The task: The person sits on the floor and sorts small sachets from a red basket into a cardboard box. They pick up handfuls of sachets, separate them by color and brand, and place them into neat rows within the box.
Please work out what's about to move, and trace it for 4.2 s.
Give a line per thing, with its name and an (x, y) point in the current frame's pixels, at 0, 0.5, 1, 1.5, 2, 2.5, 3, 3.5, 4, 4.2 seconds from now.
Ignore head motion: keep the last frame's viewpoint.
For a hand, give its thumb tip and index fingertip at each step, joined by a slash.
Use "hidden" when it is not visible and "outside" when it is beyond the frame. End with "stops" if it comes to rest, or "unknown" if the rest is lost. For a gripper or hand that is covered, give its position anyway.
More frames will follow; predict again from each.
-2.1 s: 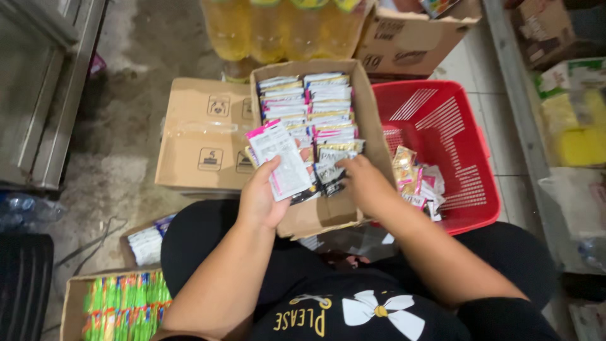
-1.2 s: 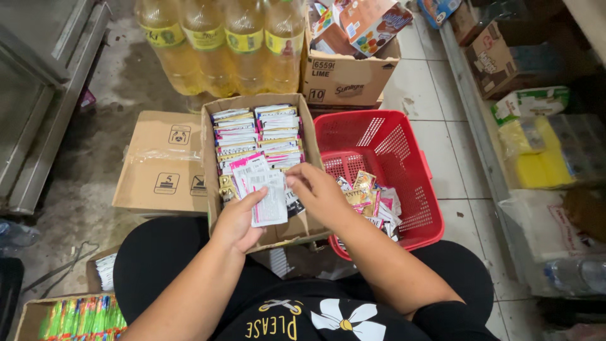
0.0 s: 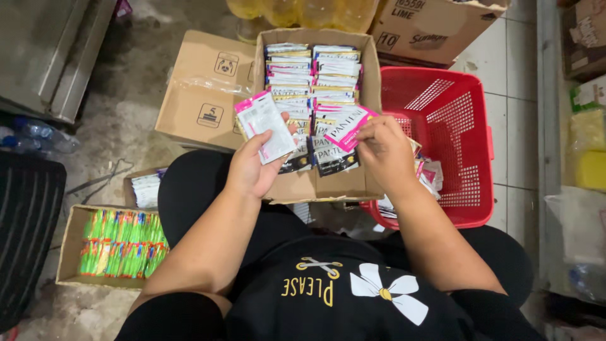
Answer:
stack of pink and gold sachets: (265, 127) (267, 125) (274, 130) (282, 129) (283, 134) stops
pink and white Pantene sachet: (349, 128) (321, 150) (319, 137) (280, 144) (280, 144) (280, 144) (280, 144) hidden hidden hidden
gold Pantene sachet with pink stripe: hidden hidden hidden (296, 146) (337, 127) (336, 135) (330, 153) (337, 138) stops
left hand: (269, 134)/(276, 112) (270, 131)/(280, 110) (261, 126)/(287, 114) (288, 136)/(299, 125) (282, 133)/(295, 119) (281, 134)/(296, 120) (282, 135)/(298, 122) stops
right hand: (360, 143)/(362, 137) (337, 168)/(337, 163) (335, 167)/(326, 152) (315, 154)/(300, 142) (352, 125)/(353, 116) (343, 137)/(342, 130) (336, 171)/(330, 162) (338, 165)/(333, 151) (336, 164)/(323, 138) (333, 164)/(319, 143)

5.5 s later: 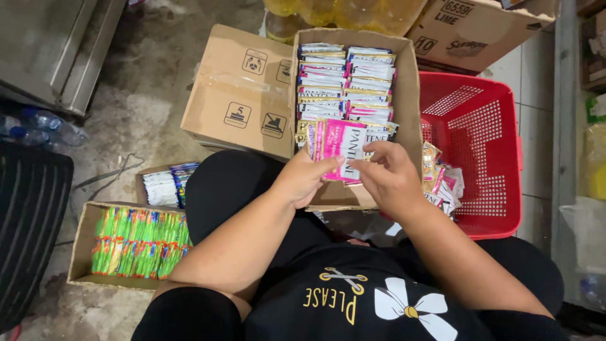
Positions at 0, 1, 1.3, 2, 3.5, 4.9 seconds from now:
stack of pink and gold sachets: (322, 147) (268, 131) (269, 132) (272, 132) (307, 148) (310, 141)
gold Pantene sachet with pink stripe: hidden (373, 158) (373, 158) (355, 173) hidden hidden
pink and white Pantene sachet: (344, 151) (312, 162) (310, 161) (327, 146) stops
gold Pantene sachet with pink stripe: hidden (269, 127) (270, 128) (273, 128) (332, 155) (366, 154)
left hand: (340, 160)/(343, 140) (272, 130)/(279, 110) (273, 133)/(282, 112) (274, 132)/(284, 112) (326, 156)/(331, 142) (329, 151)/(330, 145)
right hand: (364, 170)/(355, 162) (327, 168)/(319, 163) (323, 175)/(313, 160) (364, 179)/(353, 171) (364, 169)/(363, 158) (386, 160)/(396, 133)

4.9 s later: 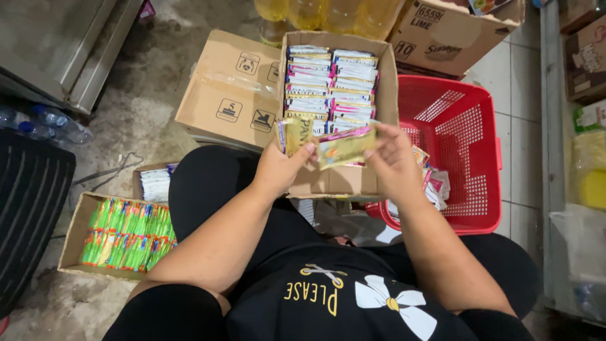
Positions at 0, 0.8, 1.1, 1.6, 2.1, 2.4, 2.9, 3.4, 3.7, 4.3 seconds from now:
gold Pantene sachet with pink stripe: (347, 147) (342, 154) (348, 152) (342, 161) (355, 165) stops
gold Pantene sachet with purple stripe: (294, 135) (293, 137) (293, 138) (298, 142) (330, 144) (336, 149) (336, 151) (337, 149) (356, 139) (351, 136)
left hand: (312, 145)/(313, 139) (306, 146)/(314, 141) (305, 145)/(313, 140) (303, 146)/(315, 135) (314, 153)/(314, 141) (310, 150)/(312, 141) (307, 147)/(311, 140) (304, 143)/(307, 139) (296, 138)/(304, 139) (307, 143)/(301, 116)
right hand: (366, 154)/(375, 128) (344, 157)/(337, 152) (349, 167)/(342, 154) (340, 158)/(343, 155) (348, 145)/(348, 140) (352, 153)/(353, 150) (353, 156)/(352, 152) (357, 154)/(357, 152) (374, 145)/(372, 140) (374, 142)/(375, 135)

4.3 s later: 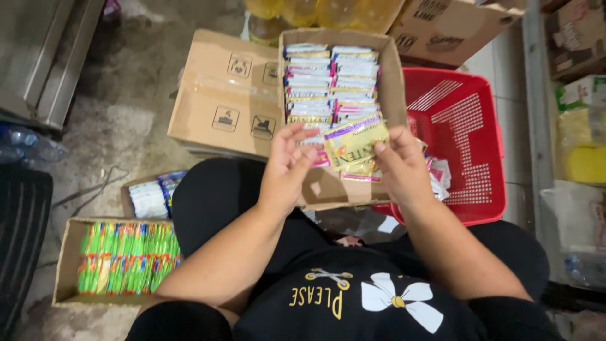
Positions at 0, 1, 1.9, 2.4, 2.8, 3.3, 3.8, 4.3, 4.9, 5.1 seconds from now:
gold Pantene sachet with purple stripe: (356, 141) (302, 152) (298, 156) stops
handful of mixed Pantene sachets: hidden hidden hidden hidden hidden hidden (416, 156) (408, 134) (395, 140) (393, 144)
blue and white Pantene sachet: hidden hidden hidden hidden hidden hidden hidden (418, 92) (392, 127) (392, 132)
left hand: (312, 153)/(303, 124) (274, 137)/(269, 119) (307, 157)/(302, 136) (296, 163)/(290, 141) (297, 171)/(292, 148) (299, 172)/(296, 153) (300, 160)/(295, 138) (390, 188)/(384, 120) (382, 170)/(382, 147) (377, 169)/(373, 150)
right hand: (380, 145)/(380, 138) (314, 157)/(307, 149) (434, 140)/(431, 129) (411, 200)/(419, 188) (396, 200)/(410, 178) (398, 199)/(397, 174) (427, 165)/(433, 133) (424, 128)/(451, 84) (406, 153)/(454, 109) (401, 156)/(425, 116)

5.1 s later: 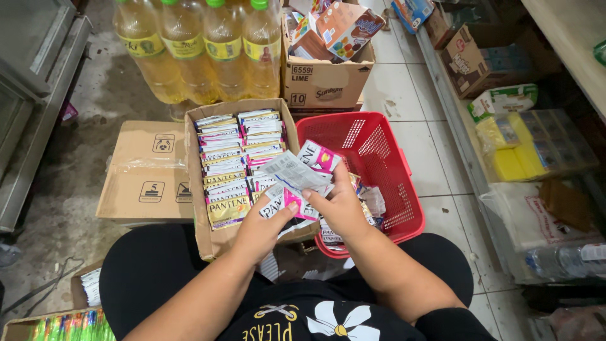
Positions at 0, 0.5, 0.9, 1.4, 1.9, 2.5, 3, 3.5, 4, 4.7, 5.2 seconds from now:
handful of mixed Pantene sachets: (299, 183) (292, 189) (288, 191) (287, 196) (294, 187) (272, 196) (270, 194) (264, 193) (253, 191) (218, 191) (213, 191)
blue and white Pantene sachet: (296, 173) (301, 170) (297, 175) (291, 181) (312, 164) (283, 193) (281, 187) (284, 184) (303, 181) (319, 184) (305, 167)
pink and white Pantene sachet: hidden hidden hidden hidden hidden (286, 222) (283, 220) (282, 212) (273, 198) (237, 191) (232, 190)
left hand: (293, 207)/(292, 191) (285, 204)/(281, 181) (286, 203)/(279, 184) (294, 214)/(286, 185) (286, 218)/(295, 191) (280, 206)/(281, 186) (277, 204)/(274, 181) (277, 201)/(272, 179) (267, 198)/(263, 178) (225, 193)/(223, 177) (221, 193)/(218, 178)
right hand: (303, 192)/(315, 155) (303, 199)/(318, 155) (302, 194)/(309, 166) (299, 196)/(304, 164) (317, 179)/(329, 152) (289, 204)/(290, 175) (293, 204)/(292, 177) (303, 190)/(304, 176) (322, 185)/(326, 175) (331, 177)/(327, 171) (318, 171)/(320, 145)

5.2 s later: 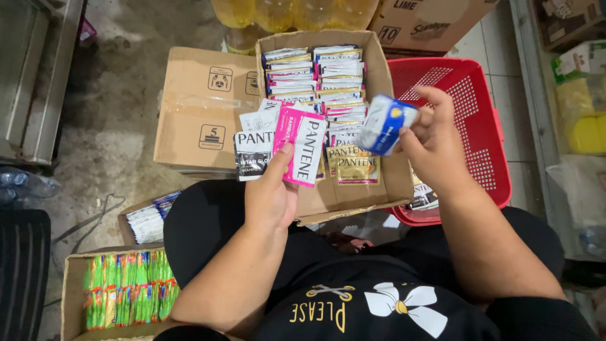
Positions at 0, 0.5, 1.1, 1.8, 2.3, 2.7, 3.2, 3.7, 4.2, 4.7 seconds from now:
handful of mixed Pantene sachets: (277, 144) (282, 144) (278, 142) (279, 146) (280, 149) (282, 150) (284, 149) (289, 153) (306, 157) (257, 141)
blue and white Pantene sachet: (386, 125) (387, 140) (386, 137) (353, 177) (353, 160) (353, 153) (353, 151) (358, 148) (355, 163) (351, 182)
pink and white Pantene sachet: (299, 145) (303, 148) (299, 145) (301, 147) (301, 149) (303, 151) (305, 152) (311, 158) (331, 167) (343, 159)
left hand: (288, 148)/(282, 129) (292, 148)/(285, 128) (289, 147)/(282, 127) (288, 149)/(281, 129) (288, 152)/(282, 132) (291, 153)/(287, 135) (293, 153)/(289, 134) (292, 157)/(292, 139) (317, 166)/(313, 142) (262, 145)/(257, 127)
right hand: (404, 132)/(413, 99) (389, 147)/(400, 121) (386, 150)/(392, 123) (368, 183)/(370, 178) (362, 186)/(359, 185) (359, 180)/(332, 162) (351, 175)/(329, 156) (362, 174)/(338, 152) (353, 190)/(344, 171) (361, 158)/(354, 151)

